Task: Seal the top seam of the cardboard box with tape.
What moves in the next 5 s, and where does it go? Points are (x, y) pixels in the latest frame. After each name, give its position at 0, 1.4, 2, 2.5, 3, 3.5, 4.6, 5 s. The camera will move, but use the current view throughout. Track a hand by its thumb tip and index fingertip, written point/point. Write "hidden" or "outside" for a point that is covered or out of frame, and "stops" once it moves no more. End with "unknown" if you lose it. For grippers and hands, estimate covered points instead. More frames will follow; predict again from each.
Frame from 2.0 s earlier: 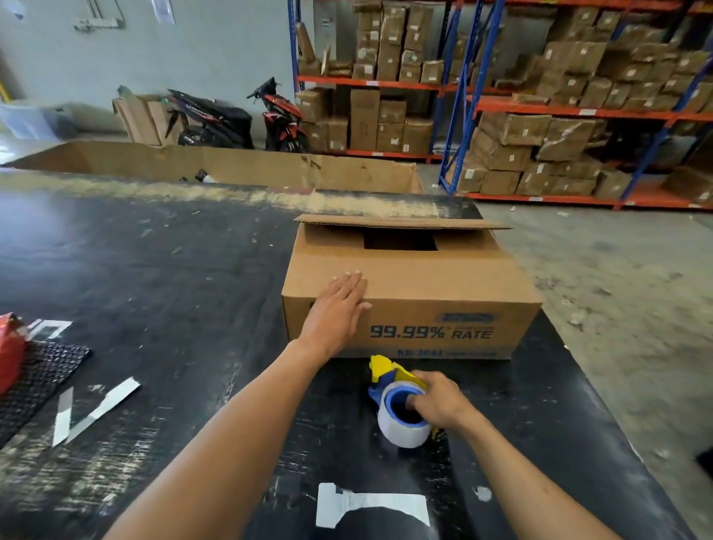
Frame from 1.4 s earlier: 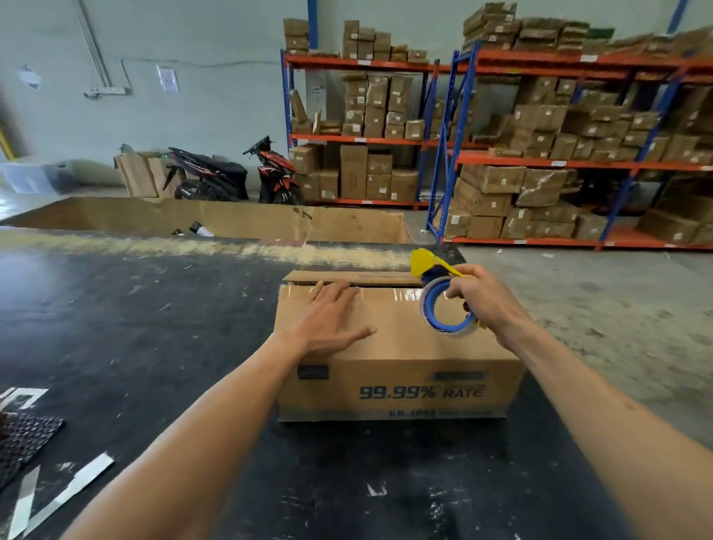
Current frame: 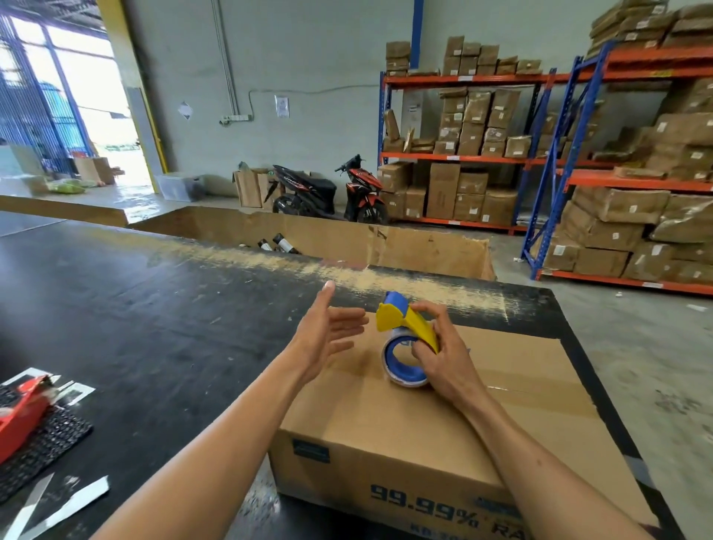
yellow and blue tape dispenser: (407, 340) (355, 327) (355, 341) (355, 342) (363, 345) (438, 358) (517, 373) (519, 372)
left hand: (335, 284)/(367, 317) (313, 318)/(315, 315) (291, 350)/(289, 340) (314, 348)/(318, 334) (318, 355)/(314, 333) (328, 358)/(322, 330) (400, 386)/(384, 342) (486, 412)/(453, 346)
right hand: (416, 346)/(412, 310) (353, 328)/(347, 296) (341, 336)/(334, 313) (337, 336)/(331, 316) (347, 339)/(341, 319) (420, 353)/(406, 330) (501, 367)/(477, 341) (498, 368)/(476, 340)

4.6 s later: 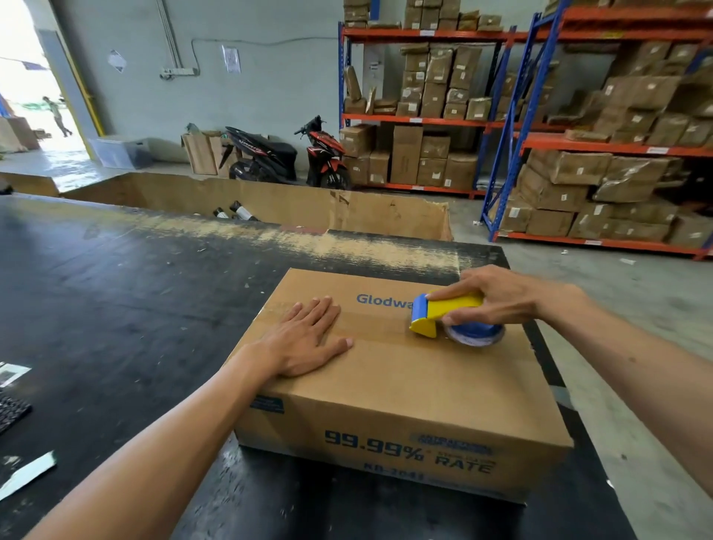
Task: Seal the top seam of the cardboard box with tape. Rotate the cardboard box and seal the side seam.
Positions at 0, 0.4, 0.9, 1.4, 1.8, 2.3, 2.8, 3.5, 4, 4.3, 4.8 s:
brown Glodway cardboard box: (396, 376) (396, 376) (396, 376) (396, 376) (396, 376) (396, 376) (396, 376) (341, 377) (344, 395) (340, 386) (361, 379)
yellow and blue tape dispenser: (457, 317) (457, 317) (504, 327) (488, 329) (483, 328) (569, 361) (544, 379) (602, 366) (467, 394) (451, 423) (407, 453)
left hand: (351, 339)/(338, 300) (430, 357)/(403, 300) (428, 359)/(402, 306) (395, 357)/(384, 302) (462, 372)/(430, 305) (457, 374)/(434, 311) (530, 403)/(499, 330) (474, 384)/(461, 340) (396, 430)/(424, 389) (372, 430)/(391, 375) (362, 406)/(384, 368)
right hand: (444, 314)/(424, 292) (440, 315)/(423, 292) (486, 324)/(468, 297) (470, 325)/(452, 297) (463, 327)/(447, 299) (556, 364)/(534, 330) (538, 405)/(510, 369) (582, 365)/(571, 323) (452, 384)/(454, 337) (434, 416)/(440, 360) (390, 449)/(407, 382)

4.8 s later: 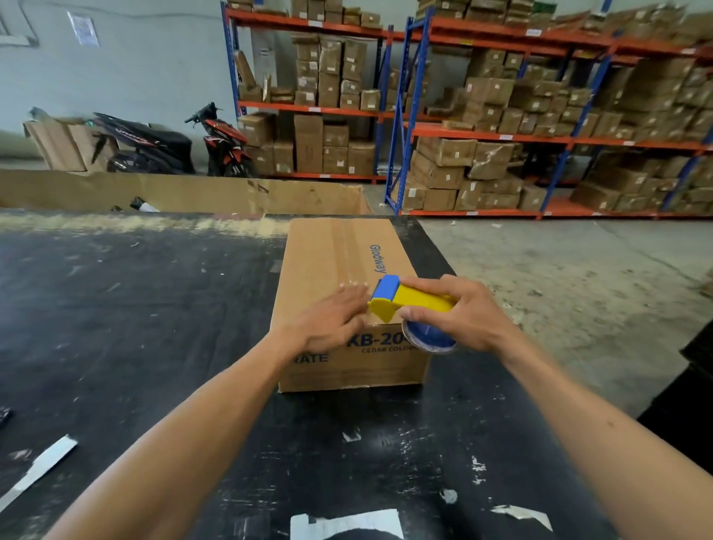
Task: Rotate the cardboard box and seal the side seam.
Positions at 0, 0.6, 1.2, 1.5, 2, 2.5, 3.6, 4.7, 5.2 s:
yellow and blue tape dispenser: (414, 311) (405, 303) (387, 295) (405, 290) (369, 312) (362, 314) (380, 312) (448, 308) (487, 310)
left hand: (368, 309)/(372, 289) (346, 265)/(365, 293) (333, 298)/(343, 288) (295, 296)/(298, 289) (276, 319)/(272, 310) (273, 322)/(240, 306) (303, 331)/(304, 302) (400, 330)/(394, 294) (399, 329)/(395, 294)
right hand: (406, 308)/(405, 275) (401, 321)/(394, 275) (387, 315)/(375, 266) (401, 304)/(383, 266) (364, 329)/(341, 294) (355, 328)/(335, 296) (376, 332)/(355, 298) (452, 324)/(426, 298) (491, 334)/(468, 307)

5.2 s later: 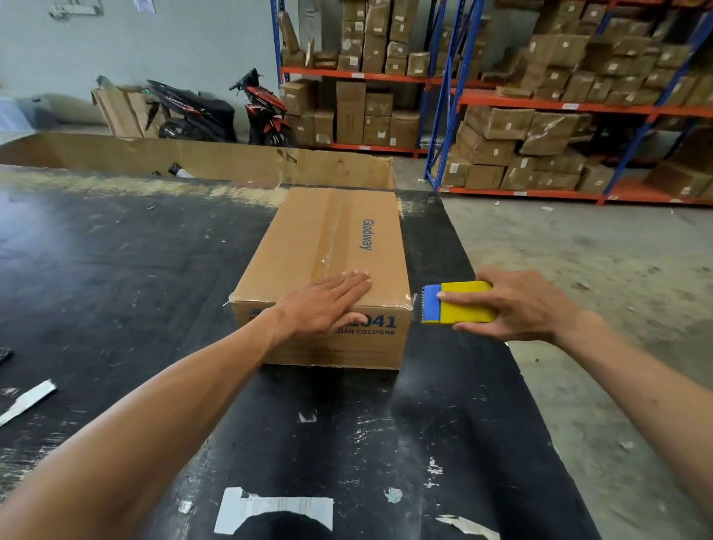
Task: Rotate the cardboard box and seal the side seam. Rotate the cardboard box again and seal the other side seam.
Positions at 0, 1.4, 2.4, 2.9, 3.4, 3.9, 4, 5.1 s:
brown Glodway cardboard box: (326, 278) (292, 276) (304, 296) (295, 287) (272, 282) (306, 277) (319, 278) (343, 283)
yellow and blue tape dispenser: (461, 303) (445, 265) (406, 260) (431, 258) (433, 245) (453, 264) (446, 264) (409, 269)
left hand: (365, 314)/(369, 275) (306, 307)/(326, 280) (305, 307)/(301, 264) (348, 314)/(351, 268) (390, 274)/(352, 245) (367, 317)/(364, 266) (343, 321)/(358, 272) (354, 326)/(377, 288)
right hand: (460, 331)/(442, 297) (431, 288)/(425, 254) (391, 273)/(392, 236) (415, 242)/(424, 221) (417, 224)/(432, 207) (440, 243)/(449, 227) (431, 243)/(441, 228) (392, 253)/(404, 231)

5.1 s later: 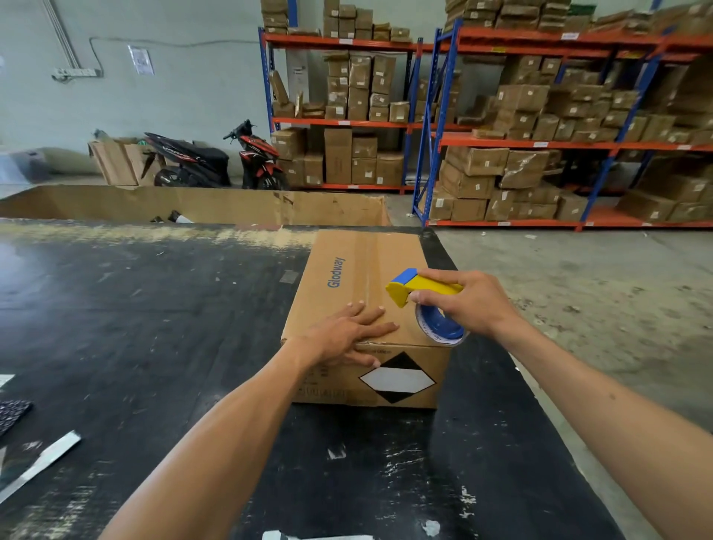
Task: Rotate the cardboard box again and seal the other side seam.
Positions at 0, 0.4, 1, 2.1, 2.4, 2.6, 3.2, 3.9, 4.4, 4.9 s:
yellow and blue tape dispenser: (429, 302) (423, 307) (414, 308) (374, 320) (366, 329) (363, 331) (363, 329) (397, 329) (423, 329) (425, 326)
left hand: (378, 358)/(396, 321) (383, 357)/(397, 317) (342, 253)/(371, 289) (289, 330)/(284, 318) (285, 340)/(281, 327) (283, 340)/(274, 324) (325, 342)/(329, 309) (320, 342)/(320, 310) (355, 343)/(352, 299) (384, 347)/(381, 310)
right hand: (414, 288)/(420, 267) (408, 292)/(414, 272) (407, 330)/(403, 285) (373, 340)/(355, 304) (364, 349)/(346, 316) (360, 350)/(342, 318) (354, 349)/(337, 318) (395, 349)/(372, 320) (426, 346)/(397, 318) (429, 342)/(397, 316)

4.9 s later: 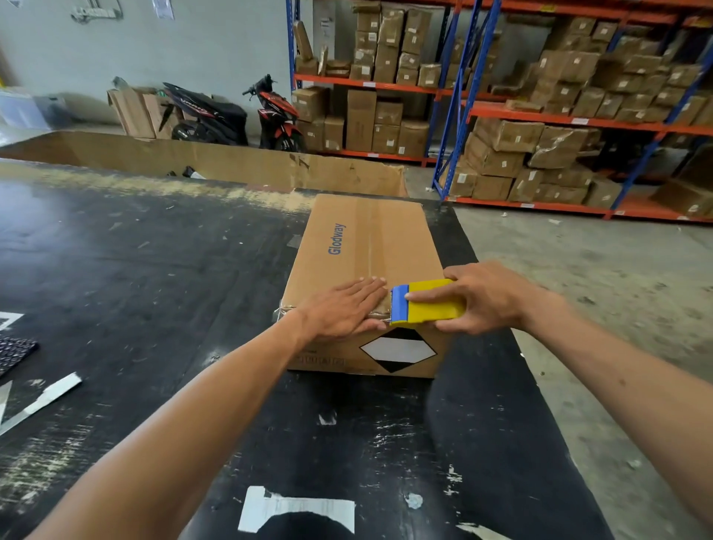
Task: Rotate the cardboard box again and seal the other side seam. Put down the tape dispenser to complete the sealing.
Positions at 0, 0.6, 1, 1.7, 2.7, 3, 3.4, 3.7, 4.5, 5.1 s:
brown Glodway cardboard box: (363, 286) (363, 286) (363, 286) (363, 286) (363, 286) (363, 286) (363, 286) (363, 286) (352, 279) (346, 283)
yellow and blue tape dispenser: (430, 303) (494, 310) (504, 315) (503, 334) (452, 260) (430, 270) (431, 272) (428, 273) (488, 289) (398, 378)
left hand: (385, 321)/(386, 282) (418, 322)/(408, 282) (435, 325)/(437, 287) (452, 323)/(447, 280) (333, 285)/(286, 282) (326, 284)/(285, 286) (344, 286)/(300, 276) (381, 307)/(357, 270) (440, 304)/(398, 271) (371, 308)/(364, 268)
right hand: (432, 319)/(401, 290) (500, 328)/(467, 296) (516, 336)/(483, 303) (514, 363)/(492, 342) (445, 279)/(427, 249) (419, 289)/(403, 257) (421, 290)/(407, 257) (421, 287)/(412, 255) (477, 274)/(479, 255) (407, 368)/(404, 371)

